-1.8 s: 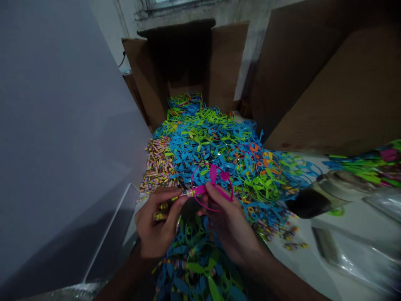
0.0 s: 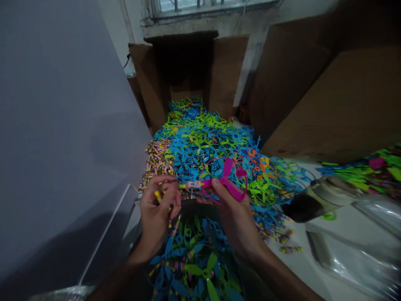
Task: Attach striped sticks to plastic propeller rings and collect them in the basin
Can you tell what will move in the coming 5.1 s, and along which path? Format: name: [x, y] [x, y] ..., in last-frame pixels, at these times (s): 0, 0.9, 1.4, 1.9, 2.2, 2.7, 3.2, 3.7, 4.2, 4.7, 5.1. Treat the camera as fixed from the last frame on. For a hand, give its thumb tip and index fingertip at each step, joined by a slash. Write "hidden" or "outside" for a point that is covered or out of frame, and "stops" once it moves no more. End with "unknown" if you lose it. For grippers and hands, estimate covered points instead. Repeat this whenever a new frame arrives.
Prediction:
magenta propeller ring: [225, 181] [205, 247] [191, 294] stops
green propeller ring: hidden [207, 150] [200, 176] [202, 171] [209, 172] [213, 171] [215, 173] [214, 173] [213, 173] [209, 176] [217, 182]
bunch of striped sticks: [159, 196] [171, 211] [168, 210] [163, 190] [173, 196] [175, 200] [176, 202] [176, 203] [178, 205] [167, 206] [158, 207]
striped stick: hidden hidden [170, 200] [178, 182] [185, 185] [190, 187] [190, 190] [190, 190] [191, 191] [192, 189] [210, 220]
left hand: [176, 182]/[174, 181] [181, 179]/[183, 191] [182, 180]/[180, 186] [182, 180]/[174, 178] [190, 186]/[190, 181] [193, 190]/[192, 191] [192, 193]/[193, 191] [192, 194]/[192, 193] [191, 196]/[193, 193] [189, 196]/[195, 189] [161, 167]/[164, 180]
right hand: [215, 180]/[213, 183] [215, 157]/[214, 158] [199, 175]/[201, 172] [199, 175]/[202, 174] [205, 172]/[204, 171] [207, 171]/[205, 175] [206, 174]/[206, 178] [205, 175]/[204, 180] [203, 175]/[203, 180] [200, 177]/[200, 182] [208, 194]/[208, 190]

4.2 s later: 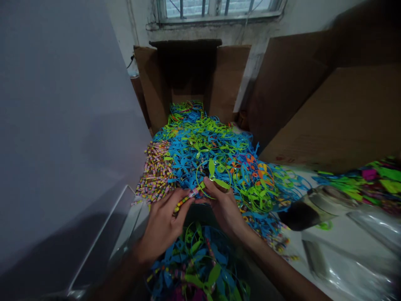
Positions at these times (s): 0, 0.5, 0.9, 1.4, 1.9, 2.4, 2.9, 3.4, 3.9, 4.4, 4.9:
green propeller ring: [212, 178] [208, 181] [217, 191] [170, 253] stops
blue propeller ring: hidden hidden hidden hidden [204, 167] [198, 182] [205, 182] [208, 180] [212, 181] [203, 223] [198, 238]
bunch of striped sticks: [177, 209] [165, 210] [155, 210] [155, 200] hidden hidden hidden hidden hidden hidden hidden
striped stick: [190, 196] [191, 194] [210, 230] [192, 277] stops
striped stick: hidden hidden hidden hidden hidden [178, 181] [187, 198] [197, 210] [197, 205] [222, 255] [221, 260]
left hand: [189, 200]/[192, 197] [188, 200]/[194, 194] [161, 169]/[162, 183] [162, 183]/[165, 183] [170, 178]/[172, 183] [188, 179]/[186, 188] [194, 204]/[192, 201] [205, 217]/[204, 216] [201, 214]/[203, 206] [176, 201]/[175, 206] [177, 198]/[175, 201]
right hand: [203, 180]/[202, 184] [200, 181]/[199, 186] [208, 200]/[207, 195] [187, 193]/[189, 172] [203, 158]/[201, 160] [198, 179]/[195, 174] [210, 178]/[208, 178] [209, 188]/[195, 187] [207, 190]/[193, 186] [216, 215]/[206, 197] [194, 188]/[193, 175]

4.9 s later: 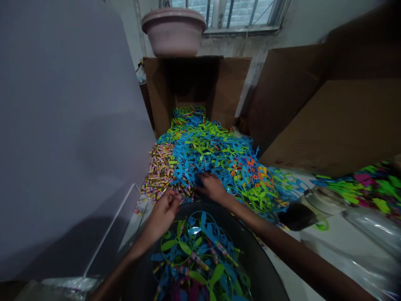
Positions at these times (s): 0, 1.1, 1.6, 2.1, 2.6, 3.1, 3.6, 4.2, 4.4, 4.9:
blue propeller ring: [197, 181] [209, 190] [219, 228] [222, 244] [218, 253] hidden hidden hidden hidden hidden
blue propeller ring: hidden hidden hidden hidden hidden hidden hidden [221, 172] [216, 182] [209, 215]
striped stick: hidden [184, 196] [193, 206] [191, 220] [187, 225] hidden hidden hidden hidden hidden
striped stick: hidden hidden hidden hidden hidden hidden [171, 209] [179, 196] [184, 195] [193, 205]
left hand: [183, 195]/[180, 198] [182, 192]/[184, 195] [199, 204]/[197, 206] [195, 219]/[190, 226] [196, 227]/[189, 235] [173, 204]/[169, 198] [174, 197]/[174, 195] [186, 193]/[178, 200] [191, 197]/[183, 194] [200, 207]/[201, 200]
right hand: [197, 188]/[196, 175] [216, 185]/[215, 184] [207, 219]/[212, 220] [206, 230]/[214, 237] [202, 238]/[208, 247] [213, 192]/[211, 189] [216, 186]/[216, 174] [227, 161]/[231, 165] [226, 176]/[226, 174] [212, 198]/[208, 199]

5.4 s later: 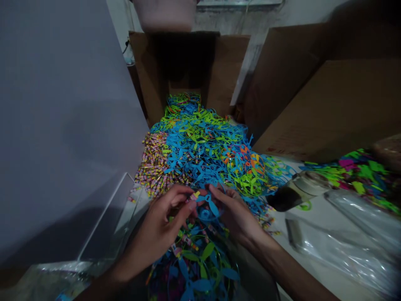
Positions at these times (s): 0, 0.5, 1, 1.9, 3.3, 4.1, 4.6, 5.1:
blue propeller ring: [209, 201] [209, 219] [214, 235] [194, 211] [185, 187] hidden hidden hidden
blue propeller ring: hidden hidden hidden hidden hidden hidden [210, 167] [203, 181]
striped stick: [190, 198] [185, 196] [185, 212] hidden hidden hidden hidden hidden
left hand: [194, 201]/[195, 195] [197, 199]/[199, 199] [193, 218]/[194, 221] [183, 198]/[188, 198] [183, 205]/[183, 206] [159, 176]/[164, 176] [159, 185]/[161, 181] [178, 172]/[172, 172]
right hand: [208, 185]/[211, 191] [204, 208]/[208, 211] [200, 221]/[206, 227] [198, 199]/[195, 208] [194, 206]/[187, 200] [215, 176]/[211, 171] [219, 155]/[214, 158] [201, 173]/[203, 163]

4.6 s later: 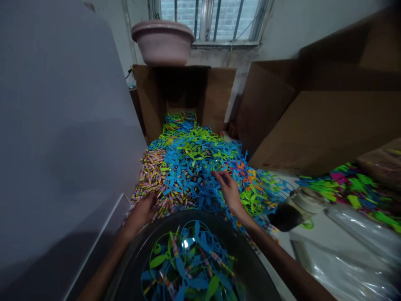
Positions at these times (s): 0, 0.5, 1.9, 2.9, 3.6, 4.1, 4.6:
blue propeller ring: [209, 186] [202, 202] [211, 247] [204, 256] [196, 239] stops
striped stick: hidden [171, 198] [183, 224] [179, 232] hidden hidden hidden
left hand: [157, 206]/[158, 202] [177, 195]/[171, 195] [188, 225]/[186, 225] [184, 232]/[183, 234] [162, 203]/[168, 208] [154, 208]/[154, 204] [151, 200]/[152, 199]
right hand: [217, 174]/[212, 176] [201, 195]/[202, 183] [198, 233]/[203, 242] [190, 242]/[196, 251] [205, 215]/[200, 214] [208, 187]/[207, 185] [217, 177]/[211, 177]

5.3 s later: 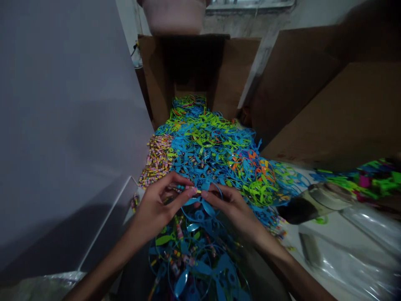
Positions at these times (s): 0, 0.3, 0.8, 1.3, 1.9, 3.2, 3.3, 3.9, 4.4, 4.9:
blue propeller ring: [203, 199] [203, 211] [207, 223] [207, 237] [210, 254] hidden hidden hidden hidden hidden
blue propeller ring: hidden hidden hidden hidden hidden [200, 193] [204, 209] [211, 221] [215, 244] [202, 225]
striped stick: [188, 190] [184, 187] [182, 194] [181, 209] [177, 226] hidden hidden hidden hidden hidden
striped stick: hidden hidden hidden hidden hidden [176, 182] [181, 187] [188, 205] [187, 219] hidden
left hand: [196, 189]/[192, 186] [193, 189]/[191, 185] [193, 196]/[191, 199] [192, 214]/[185, 217] [190, 227]/[187, 228] [182, 180]/[184, 176] [188, 188]/[188, 185] [197, 206]/[193, 209] [197, 227]/[193, 226] [165, 182]/[167, 186]
right hand: [202, 192]/[207, 205] [199, 203]/[198, 203] [199, 210]/[205, 221] [196, 222]/[202, 232] [194, 239]/[196, 236] [199, 182]/[202, 181] [196, 195]/[203, 201] [200, 213]/[204, 220] [198, 234]/[203, 241] [211, 193]/[209, 188]

